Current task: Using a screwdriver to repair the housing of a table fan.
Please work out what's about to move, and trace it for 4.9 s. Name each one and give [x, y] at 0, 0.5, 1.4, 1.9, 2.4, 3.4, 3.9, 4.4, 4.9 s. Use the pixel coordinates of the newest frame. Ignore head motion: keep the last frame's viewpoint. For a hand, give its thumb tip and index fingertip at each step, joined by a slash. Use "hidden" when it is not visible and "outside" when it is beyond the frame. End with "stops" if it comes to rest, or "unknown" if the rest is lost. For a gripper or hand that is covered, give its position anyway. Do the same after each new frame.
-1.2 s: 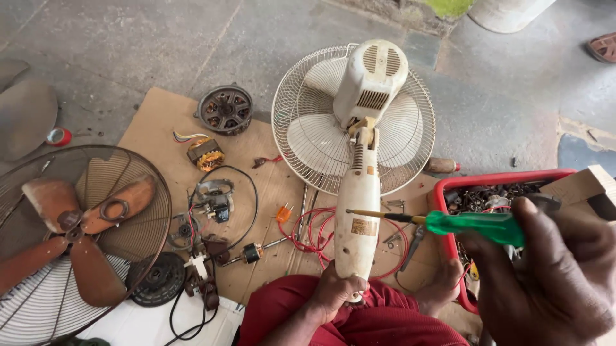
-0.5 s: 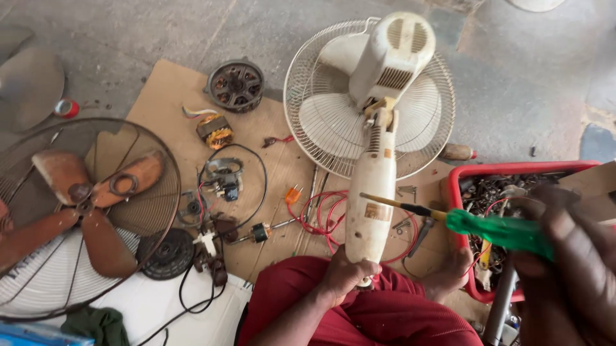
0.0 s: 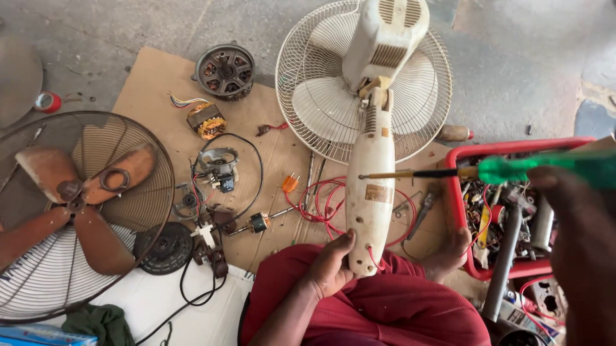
white table fan: [373, 111] [375, 114] [371, 112] [371, 120] [373, 117] [369, 117] [373, 108] [389, 98] [355, 100]
green-handled screwdriver: [496, 171] [485, 170] [484, 132] [498, 144] [489, 213] [477, 311] [521, 275] [581, 327] [393, 311]
left hand: [350, 234]/[369, 235] [352, 237]/[370, 238] [355, 240]/[371, 241] [353, 241]/[370, 244] [350, 237]/[368, 244] [348, 235]/[362, 242] [345, 224]/[362, 226] [316, 183]/[336, 173] [248, 183]/[272, 192]
right hand: [532, 212]/[555, 171] [539, 174]/[607, 107] [536, 133]/[585, 90] [519, 136]/outside unknown

